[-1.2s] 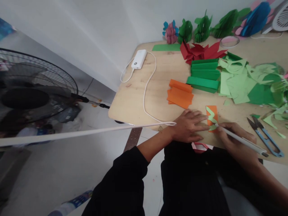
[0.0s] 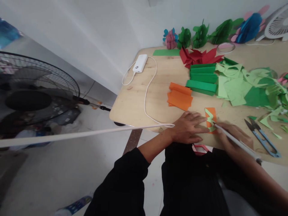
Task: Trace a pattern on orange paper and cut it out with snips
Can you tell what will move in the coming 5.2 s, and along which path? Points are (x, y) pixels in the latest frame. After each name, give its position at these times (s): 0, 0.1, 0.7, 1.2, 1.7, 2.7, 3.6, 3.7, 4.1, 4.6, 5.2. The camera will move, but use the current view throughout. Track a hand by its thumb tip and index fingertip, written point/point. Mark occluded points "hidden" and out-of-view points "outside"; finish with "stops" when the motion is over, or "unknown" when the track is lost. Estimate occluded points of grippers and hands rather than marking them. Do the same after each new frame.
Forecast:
folded orange paper strip: (212, 119) (212, 118) (211, 115) (210, 115) (210, 116) (225, 126) (225, 126) (225, 126) (232, 123) (234, 123) (236, 121)
wavy light green paper template: (210, 119) (210, 119) (210, 119) (210, 119) (210, 119) (211, 122) (203, 125) stops
white pen: (237, 142) (244, 140) (240, 136) (242, 137) (244, 137) (224, 142) (222, 141) (221, 141) (216, 140) stops
left hand: (202, 140)/(208, 132) (202, 140)/(208, 132) (201, 140)/(210, 131) (202, 140)/(208, 131) (203, 140)/(209, 131) (202, 128)/(202, 120) (198, 125)/(197, 120) (198, 125)/(197, 119) (198, 123)/(197, 122) (200, 123)/(200, 121) (200, 123)/(199, 120)
right hand: (218, 130)/(215, 127) (219, 130)/(216, 127) (215, 128)/(216, 129) (218, 128)/(218, 130) (219, 127)/(220, 129) (217, 134)/(216, 124) (216, 134)/(213, 122) (212, 133)/(209, 122) (211, 131)/(206, 120) stops

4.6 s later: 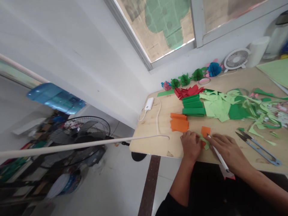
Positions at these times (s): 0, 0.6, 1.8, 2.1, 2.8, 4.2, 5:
folded orange paper strip: (206, 133) (206, 132) (207, 135) (214, 133) (215, 133) (214, 137) (246, 128)
wavy light green paper template: (204, 142) (203, 141) (203, 139) (206, 141) (204, 136) (202, 132) (201, 131)
white pen: (218, 154) (217, 156) (220, 155) (228, 155) (224, 155) (219, 152) (268, 140)
left hand: (201, 140)/(200, 138) (201, 140)/(199, 137) (197, 138)/(198, 136) (195, 140)/(197, 140) (193, 136)/(193, 137) stops
right hand: (212, 147)/(203, 137) (213, 147)/(202, 138) (213, 147)/(205, 137) (223, 147)/(214, 139) (216, 144)/(210, 137) (216, 139)/(213, 138) (267, 127)/(258, 121)

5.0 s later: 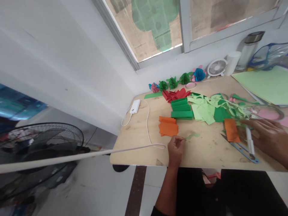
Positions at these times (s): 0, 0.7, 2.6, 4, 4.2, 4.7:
folded orange paper strip: (232, 130) (227, 121) (229, 117) stops
wavy light green paper template: (192, 136) (191, 135) (183, 127) hidden (188, 129) (182, 126)
white pen: (250, 140) (239, 137) (264, 131) stops
blue-handled snips: (240, 149) (240, 149) (240, 149) (241, 143) stops
stack of folded orange papers: (168, 127) (168, 127) (168, 127) (163, 125) stops
left hand: (185, 140)/(183, 141) (184, 140)/(183, 141) (188, 140)/(191, 134) (187, 141)/(186, 131) (192, 141)/(189, 130) (185, 139)/(183, 128)
right hand: (247, 129)/(240, 123) (230, 133)/(224, 126) unknown

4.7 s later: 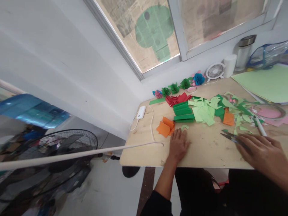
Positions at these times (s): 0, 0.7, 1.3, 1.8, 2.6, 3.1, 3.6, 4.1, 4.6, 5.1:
folded orange paper strip: (229, 118) (229, 118) (229, 118) (229, 117) (208, 130) (211, 132) (203, 127) (201, 131) (204, 132) (206, 131)
blue-handled snips: (237, 141) (234, 141) (243, 140) (250, 141) (252, 141) (236, 137) (228, 149) (225, 150) (229, 151) (229, 150)
left hand: (187, 141)/(185, 130) (182, 140)/(182, 130) (213, 123)/(215, 121) (225, 123)/(225, 115) (214, 136)/(207, 135) (220, 137)/(216, 140) (212, 128)/(208, 132) (215, 128)/(213, 134) (219, 131)/(217, 133) (220, 132)/(219, 132)
right hand: (240, 145)/(236, 138) (237, 145)/(234, 138) (244, 146)/(239, 140) (249, 146)/(246, 140) (241, 142)/(241, 143) (221, 135)/(232, 147) (226, 140)/(222, 147) (222, 141)/(222, 154) (224, 140)/(225, 154) (226, 140)/(226, 154)

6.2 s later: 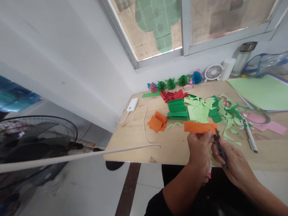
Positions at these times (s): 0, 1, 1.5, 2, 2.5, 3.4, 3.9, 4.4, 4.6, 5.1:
folded orange paper strip: (201, 128) (202, 129) (203, 133) (205, 134) (205, 134) (207, 136) stops
blue-handled snips: (220, 148) (221, 149) (221, 153) (223, 154) (222, 153) (225, 156) (227, 158) stops
left hand: (215, 128)/(213, 131) (217, 132)/(212, 133) (217, 134)/(214, 138) (221, 136)/(216, 139) (219, 136)/(215, 140) (221, 139)/(217, 142) (225, 141)/(219, 145) (223, 140)/(218, 145) (223, 142)/(219, 146) (223, 142)/(218, 146)
right hand: (219, 137)/(217, 154) (220, 140)/(221, 159) (221, 146)/(222, 164) (222, 146)/(221, 162) (221, 145)/(222, 164) (223, 148)/(227, 168) (226, 150)/(228, 171) (225, 150)/(228, 171) (224, 150)/(227, 170) (225, 151)/(229, 172)

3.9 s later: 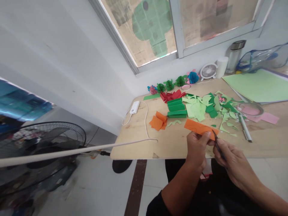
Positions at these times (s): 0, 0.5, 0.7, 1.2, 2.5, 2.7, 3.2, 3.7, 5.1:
right hand: (216, 138)/(220, 158) (216, 138)/(221, 157) (215, 138)/(220, 156) (216, 139)/(222, 158) (215, 136)/(222, 158) (215, 137)/(221, 157) (215, 138)/(222, 158) (215, 138)/(220, 157) (217, 142)/(225, 162)

